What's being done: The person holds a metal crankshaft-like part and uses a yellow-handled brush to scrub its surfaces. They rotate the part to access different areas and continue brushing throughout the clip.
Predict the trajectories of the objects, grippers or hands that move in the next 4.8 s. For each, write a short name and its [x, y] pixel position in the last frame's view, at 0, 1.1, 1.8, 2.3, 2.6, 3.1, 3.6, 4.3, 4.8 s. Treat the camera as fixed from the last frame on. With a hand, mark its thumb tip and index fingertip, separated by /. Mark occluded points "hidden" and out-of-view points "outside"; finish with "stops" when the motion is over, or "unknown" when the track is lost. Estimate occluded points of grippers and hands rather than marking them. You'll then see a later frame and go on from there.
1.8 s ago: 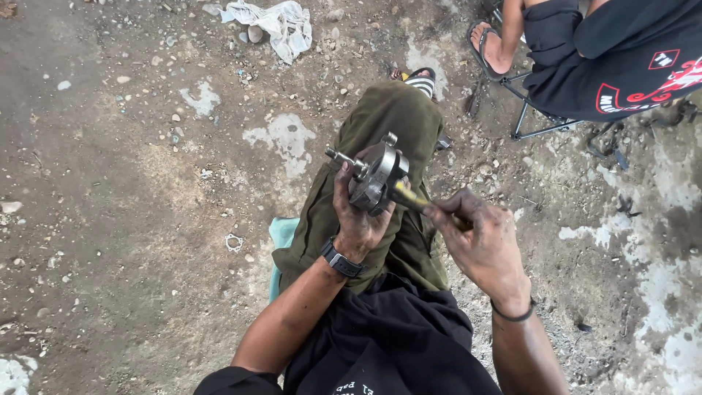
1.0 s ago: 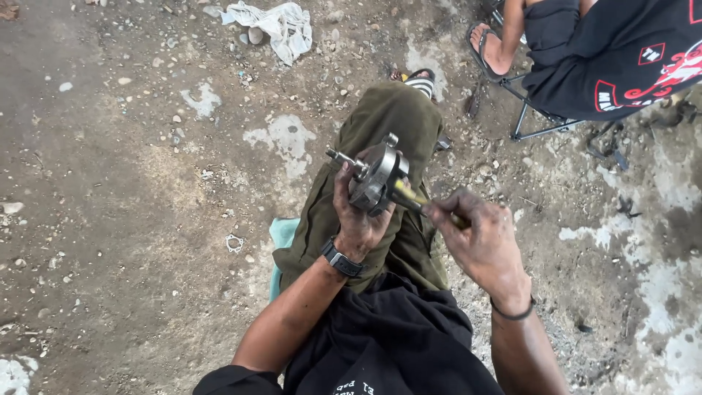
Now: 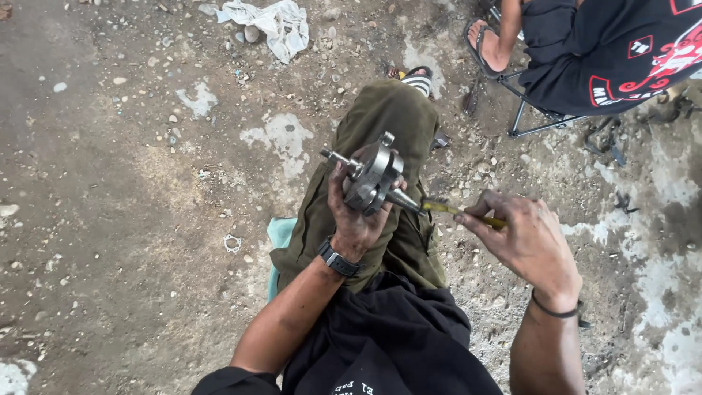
metal crankshaft: [373, 179] [366, 170] [365, 169] [359, 169] [356, 172] [357, 179] [368, 182] [359, 176] [359, 174]
yellow-handled brush: [463, 214] [390, 239] [383, 241] [390, 235] [402, 217] [423, 186] [414, 186] [414, 175] [419, 176]
left hand: [337, 167]/[366, 155] [339, 162]/[358, 146] [345, 164]/[365, 149] [332, 163]/[366, 140] [328, 170]/[372, 141] [338, 176]/[384, 159] [340, 172]/[393, 158] [326, 174]/[391, 154] [331, 169]/[386, 148]
right hand: [458, 223]/[471, 221] [389, 220]/[387, 220] [380, 217]/[372, 220] [386, 228]/[382, 227] [394, 200]/[400, 195] [423, 185]/[427, 180] [411, 194]/[408, 184] [408, 185]/[407, 175] [413, 179]/[412, 172]

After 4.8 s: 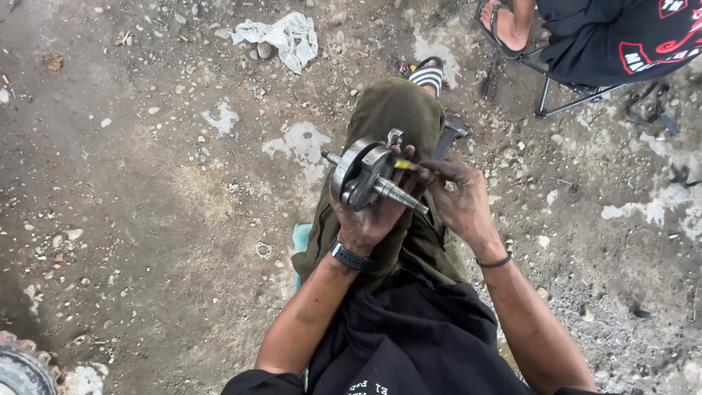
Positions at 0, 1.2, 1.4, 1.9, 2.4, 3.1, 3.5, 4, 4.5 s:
yellow-handled brush: [426, 170] [420, 172] [426, 178] [423, 181] [425, 178] [422, 187] [420, 187] [420, 208] [433, 209]
right hand: [419, 173]/[418, 166] [416, 173]/[411, 164] [420, 174]/[418, 167] [413, 180]/[407, 169] [418, 182]/[414, 173] [415, 188]/[410, 182] [413, 190]/[409, 181] [416, 205]/[409, 199] [431, 215]/[429, 216]

